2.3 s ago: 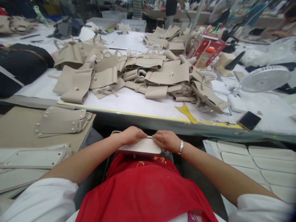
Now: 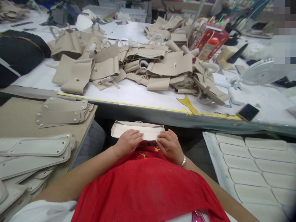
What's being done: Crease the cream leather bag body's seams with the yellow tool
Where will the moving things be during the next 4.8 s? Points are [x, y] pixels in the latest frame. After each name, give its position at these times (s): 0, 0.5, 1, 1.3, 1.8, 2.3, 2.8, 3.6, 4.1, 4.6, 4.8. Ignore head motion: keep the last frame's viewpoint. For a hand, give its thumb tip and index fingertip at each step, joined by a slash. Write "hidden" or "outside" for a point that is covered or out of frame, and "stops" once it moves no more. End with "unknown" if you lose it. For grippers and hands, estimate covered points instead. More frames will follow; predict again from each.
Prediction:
left hand: [140, 141]/[143, 141] [140, 142]/[143, 140] [142, 138]/[142, 137] [142, 135]/[140, 136] [140, 135]/[139, 136] [138, 131]/[138, 130] [124, 130]/[123, 132] [114, 131]/[116, 130] [148, 145]/[150, 126] [161, 146]/[160, 127] [161, 146]/[160, 129]
right hand: [158, 142]/[157, 143] [159, 143]/[157, 143] [157, 138]/[157, 137] [157, 138]/[164, 138] [150, 136]/[147, 146] [141, 134]/[136, 140] [133, 132]/[128, 140] unknown

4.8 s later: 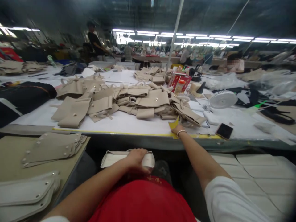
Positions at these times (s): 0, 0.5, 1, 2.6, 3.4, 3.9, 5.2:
yellow creasing tool: [174, 126] [161, 161] [156, 159] [147, 140] [169, 154] [159, 148] [155, 149]
left hand: [149, 175]/[147, 156] [150, 141]/[150, 148] [150, 145]/[149, 151] [135, 163]/[131, 145] [151, 175]/[151, 154] [149, 171]/[144, 143] [140, 158]/[144, 150]
right hand: [172, 132]/[174, 129] [160, 159]/[168, 167] [150, 149]/[155, 153] [143, 134]/[147, 137] [166, 152]/[161, 148] [161, 146]/[161, 147] [146, 150]/[148, 148]

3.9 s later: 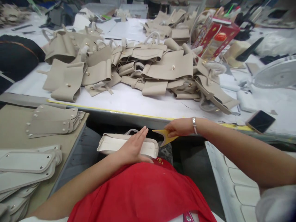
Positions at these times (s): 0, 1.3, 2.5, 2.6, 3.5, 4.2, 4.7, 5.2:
yellow creasing tool: [167, 136] [162, 134] [178, 153] [181, 152] [161, 167] [158, 163] [157, 162] [154, 164]
left hand: [150, 163]/[148, 129] [142, 145]/[147, 136] [153, 163]/[152, 137] [153, 163]/[153, 138] [144, 158]/[153, 138] [142, 155]/[152, 139] [143, 156]/[152, 138] [145, 158]/[153, 140]
right hand: [170, 136]/[169, 136] [149, 137]/[153, 133] [166, 142]/[171, 145] [172, 139]/[176, 146] [161, 168]/[159, 164] [157, 165]/[156, 160] [158, 164]/[153, 159] [151, 164]/[148, 161]

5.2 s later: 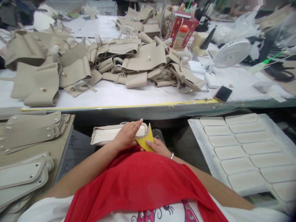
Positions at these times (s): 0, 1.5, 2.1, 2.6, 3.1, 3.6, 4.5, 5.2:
cream leather bag body: [119, 135] [117, 134] [119, 137] [118, 134] [119, 132] [119, 132] [121, 129] [119, 128]
yellow creasing tool: [147, 141] [150, 115] [125, 125] [104, 121] [101, 123] [103, 124] [99, 120] [103, 120]
left hand: [139, 139]/[142, 120] [143, 139]/[142, 125] [84, 129]/[90, 123] [80, 130]/[100, 128] [81, 132]/[101, 131] [87, 129]/[99, 132] [88, 131]/[100, 133] [90, 129]/[101, 132]
right hand: [144, 140]/[142, 140] [140, 120]/[141, 117] [126, 125]/[122, 121] [92, 120]/[102, 119] [85, 127]/[97, 125] [90, 125]/[100, 126] [85, 126]/[94, 124] [89, 123]/[98, 122]

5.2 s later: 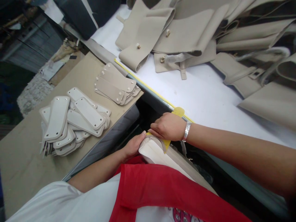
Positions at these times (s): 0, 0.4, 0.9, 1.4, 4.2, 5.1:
cream leather bag body: [174, 164] [173, 166] [172, 175] [161, 168] [173, 171] [172, 182]
yellow creasing tool: [166, 137] [168, 143] [173, 159] [171, 181] hidden [287, 157]
left hand: [145, 132]/[151, 141] [151, 133]/[157, 137] [146, 138]/[154, 136] [143, 130]/[157, 136] [143, 138]/[151, 136] [147, 150]/[156, 141]
right hand: [149, 131]/[157, 130] [153, 135]/[160, 135] [160, 147]/[169, 150] [166, 200]/[167, 193] unknown

